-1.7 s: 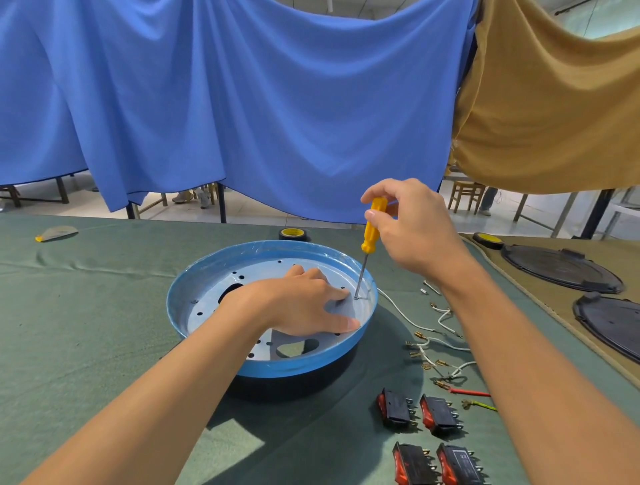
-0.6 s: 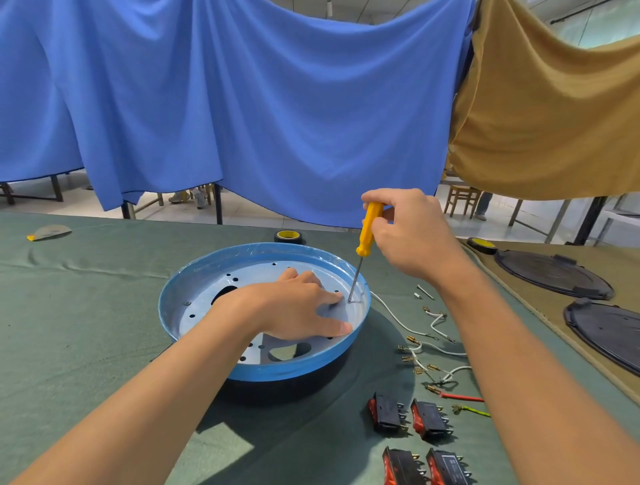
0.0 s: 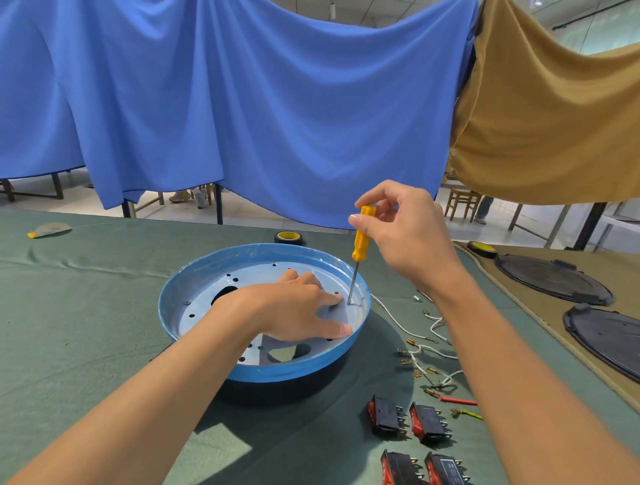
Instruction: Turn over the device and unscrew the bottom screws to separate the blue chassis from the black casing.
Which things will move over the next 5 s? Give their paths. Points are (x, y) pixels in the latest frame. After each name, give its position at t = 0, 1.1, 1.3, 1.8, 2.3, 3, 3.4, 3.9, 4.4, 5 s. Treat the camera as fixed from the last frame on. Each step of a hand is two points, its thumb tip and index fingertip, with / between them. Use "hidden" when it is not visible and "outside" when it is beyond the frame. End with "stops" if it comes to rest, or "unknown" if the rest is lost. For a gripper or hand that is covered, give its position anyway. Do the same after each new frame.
right hand: (349, 212)/(356, 207) (350, 211)/(353, 203) (374, 216)/(362, 201) (354, 225)/(356, 218) (359, 232)/(361, 222) (354, 220)/(374, 224) (350, 221)/(364, 226) (359, 226)/(368, 224) (350, 218)/(373, 227) (361, 231)/(373, 226)

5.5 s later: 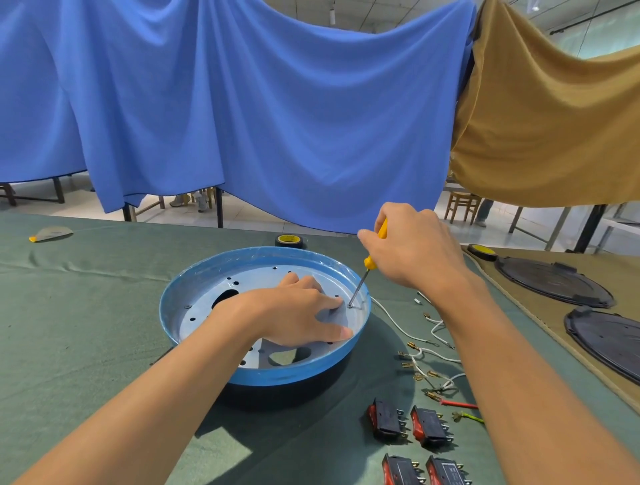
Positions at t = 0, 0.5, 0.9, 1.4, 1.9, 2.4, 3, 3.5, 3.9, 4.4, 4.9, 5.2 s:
right hand: (363, 225)/(380, 233) (362, 233)/(375, 226) (366, 234)/(377, 228) (344, 223)/(370, 231) (358, 233)/(370, 230) (353, 227)/(373, 228) (365, 233)/(377, 230) (361, 224)/(382, 229) (368, 226)/(382, 229) (361, 229)/(375, 227) (356, 220)/(377, 231) (357, 220)/(380, 231)

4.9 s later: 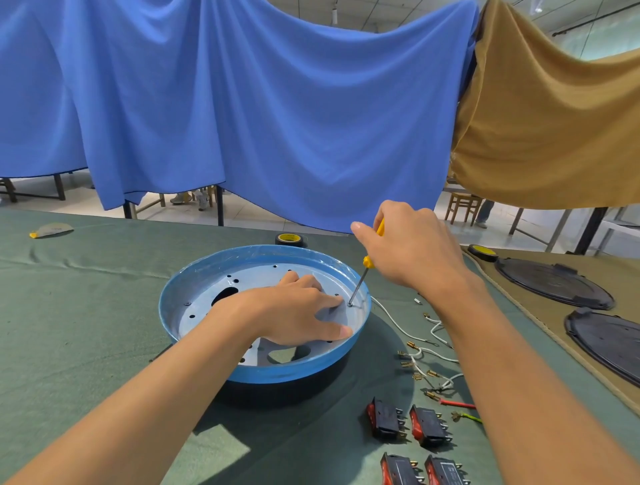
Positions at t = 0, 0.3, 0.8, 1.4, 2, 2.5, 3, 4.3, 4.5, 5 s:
yellow-handled screwdriver: (368, 260) (368, 260) (371, 260) (365, 261) (367, 253) (368, 249) (367, 244) (388, 232) stops
left hand: (350, 325)/(345, 296) (350, 325)/(345, 297) (349, 326)/(345, 298) (351, 316)/(340, 300) (345, 295)/(346, 280) (349, 297)/(351, 302) (354, 291)/(348, 298) (356, 294)/(355, 303) (351, 294)/(354, 301) (361, 279)/(351, 283)
right hand: (357, 219)/(378, 230) (358, 219)/(381, 230) (371, 230)/(381, 226) (355, 224)/(375, 225) (361, 232)/(370, 216) (361, 232)/(371, 221) (360, 236)/(368, 210) (388, 207)/(401, 195) stops

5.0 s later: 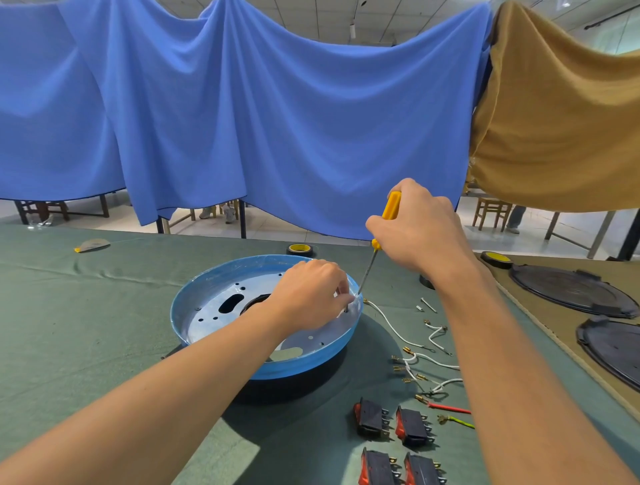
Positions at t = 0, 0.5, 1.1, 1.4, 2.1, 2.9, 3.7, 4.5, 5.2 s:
blue round chassis with black casing: (267, 316) (267, 316) (267, 316) (267, 316) (264, 318) (263, 316) (262, 314) (258, 314) (236, 310)
yellow-handled screwdriver: (378, 240) (390, 224) (388, 231) (393, 234) (387, 238) (380, 243) (349, 256) (347, 254) (380, 223)
long silver screw: (346, 307) (351, 285) (363, 236) (367, 240) (391, 305) stops
left hand: (356, 286)/(348, 291) (350, 259)/(344, 264) (354, 218)/(355, 227) (352, 223)/(354, 235) (358, 304)/(344, 308) (355, 337)/(325, 290) (347, 344)/(324, 293) (347, 346)/(322, 296) (336, 326)/(297, 282)
right hand: (375, 216)/(391, 208) (396, 187)/(411, 203) (360, 241)/(375, 263) (378, 246)/(386, 263) (407, 304)/(412, 293) (365, 218)/(370, 213) (330, 230)/(334, 211) (322, 238)/(345, 234) (368, 202)/(372, 183)

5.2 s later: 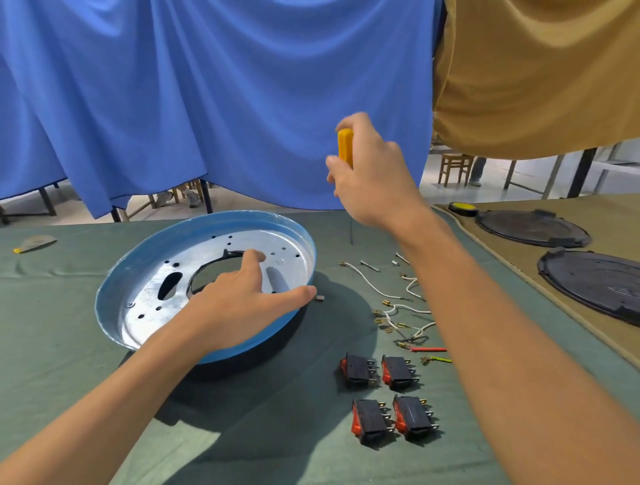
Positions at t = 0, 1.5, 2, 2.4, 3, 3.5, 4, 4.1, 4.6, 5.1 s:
blue round chassis with black casing: (206, 287) (210, 292) (211, 292) (212, 292) (211, 289) (209, 292) (212, 294) (207, 296) (212, 310) (215, 318)
yellow-handled screwdriver: (347, 178) (379, 227) (364, 254) (370, 250) (344, 219) (316, 242) (324, 243) (321, 253) (323, 250) (320, 211)
left hand: (313, 288)/(269, 252) (314, 286)/(273, 259) (315, 285)/(275, 261) (317, 286)/(277, 259) (293, 318)/(278, 251) (298, 325)/(281, 252) (305, 305)/(273, 259) (304, 308)/(273, 264) (299, 301)/(285, 266) (298, 299)/(284, 267)
right hand: (333, 156)/(335, 135) (383, 240)/(380, 236) (371, 260)/(371, 250) (372, 259)/(372, 250) (323, 232)/(342, 241) (318, 256)/(324, 256) (318, 260)/(320, 245) (314, 271)/(314, 252) (323, 272)/(311, 241) (318, 219)/(310, 209)

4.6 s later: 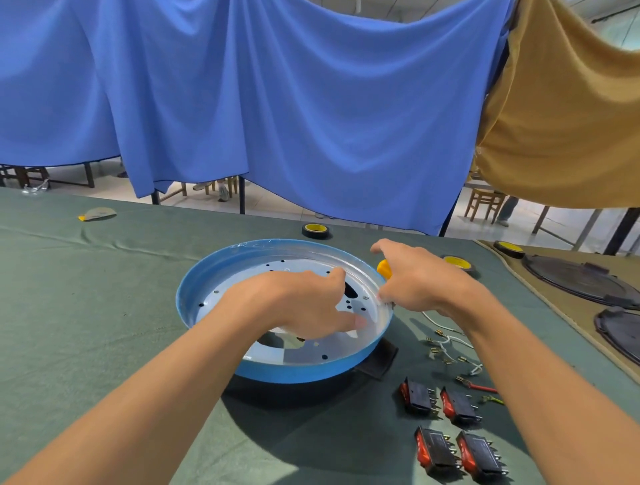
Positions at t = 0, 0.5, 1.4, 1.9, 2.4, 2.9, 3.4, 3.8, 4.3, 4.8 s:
yellow-handled screwdriver: (385, 269) (392, 231) (383, 239) (379, 241) (378, 242) (372, 241) (368, 243) (370, 242) (376, 244) (375, 243)
left hand: (365, 316)/(346, 278) (363, 314)/(344, 279) (367, 329)/(359, 293) (328, 296)/(338, 292) (344, 305)/(351, 290) (356, 304)/(360, 293) (358, 306)/(360, 294) (358, 303)/(360, 296) (360, 300)/(360, 296) (359, 298)/(347, 287)
right hand: (384, 290)/(372, 258) (390, 239)/(381, 227) (385, 206)/(392, 196) (379, 212)/(380, 199) (372, 218)/(371, 206) (353, 202)/(370, 215) (360, 227)/(356, 222) (360, 214)/(375, 218) (372, 221)/(378, 216) (374, 221)/(382, 213)

